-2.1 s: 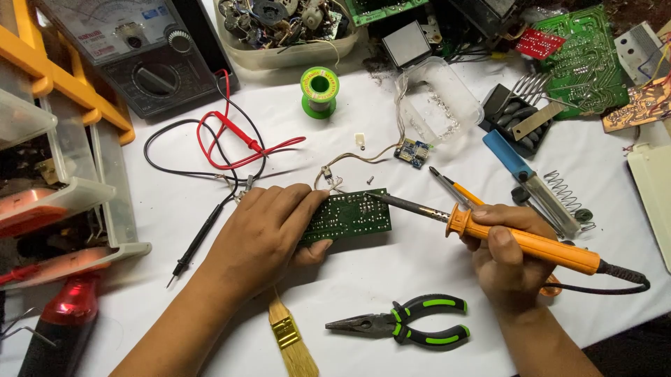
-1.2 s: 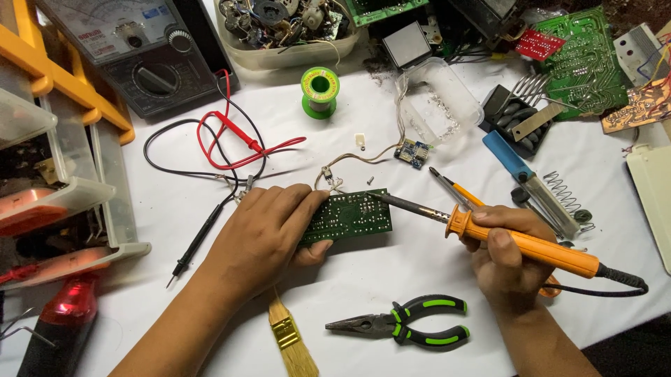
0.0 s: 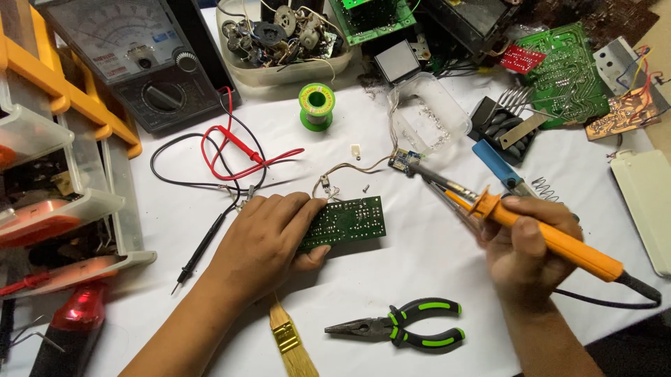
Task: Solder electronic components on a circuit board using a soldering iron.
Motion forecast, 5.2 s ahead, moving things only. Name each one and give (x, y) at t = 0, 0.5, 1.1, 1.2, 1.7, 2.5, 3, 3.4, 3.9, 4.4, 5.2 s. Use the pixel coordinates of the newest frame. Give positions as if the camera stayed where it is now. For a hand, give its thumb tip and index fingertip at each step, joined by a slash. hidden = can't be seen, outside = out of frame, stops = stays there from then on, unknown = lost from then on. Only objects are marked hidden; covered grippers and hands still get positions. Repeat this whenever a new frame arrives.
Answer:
orange soldering iron: (507, 218) (538, 154) (484, 226) (480, 227) (476, 226) (477, 228) (476, 227) (475, 228) (474, 229) (475, 229) (479, 236)
right hand: (525, 222)/(513, 208) (551, 151)/(538, 144) (499, 223)/(482, 218) (494, 224)/(477, 219) (490, 225)/(473, 218) (492, 227)/(476, 220) (490, 227)/(475, 219) (489, 227)/(471, 220) (490, 229)/(472, 222) (489, 230)/(471, 221) (495, 237)/(477, 226)

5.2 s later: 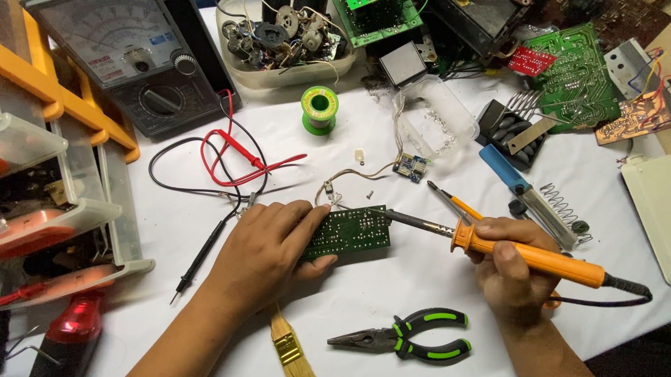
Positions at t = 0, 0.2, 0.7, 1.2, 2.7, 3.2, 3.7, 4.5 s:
right hand: (503, 247)/(484, 234) (497, 258)/(484, 242) (491, 255)/(478, 242) (495, 256)/(480, 243) (496, 251)/(482, 237) (494, 253)/(480, 240) (492, 253)/(478, 240) (489, 242)/(472, 234)

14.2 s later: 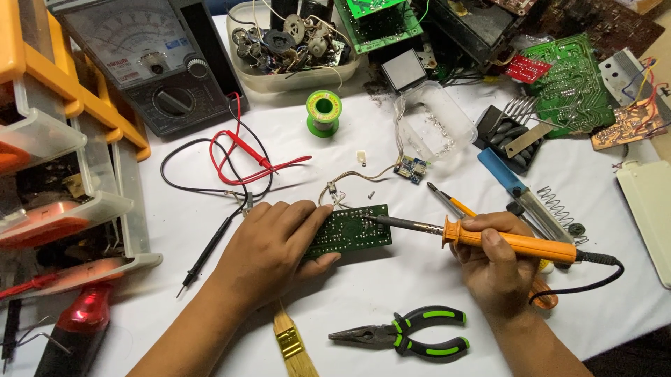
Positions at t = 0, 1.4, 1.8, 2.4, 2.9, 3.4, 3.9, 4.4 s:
orange soldering iron: (475, 238) (481, 237) (494, 227) (542, 148) (569, 196) (485, 237) (479, 234) (478, 235)
right hand: (487, 234)/(470, 229) (496, 232)/(477, 227) (513, 226)/(495, 220) (548, 139)/(545, 134) (587, 194)/(571, 183) (499, 238)/(482, 228) (492, 234)/(476, 225) (491, 233)/(476, 226)

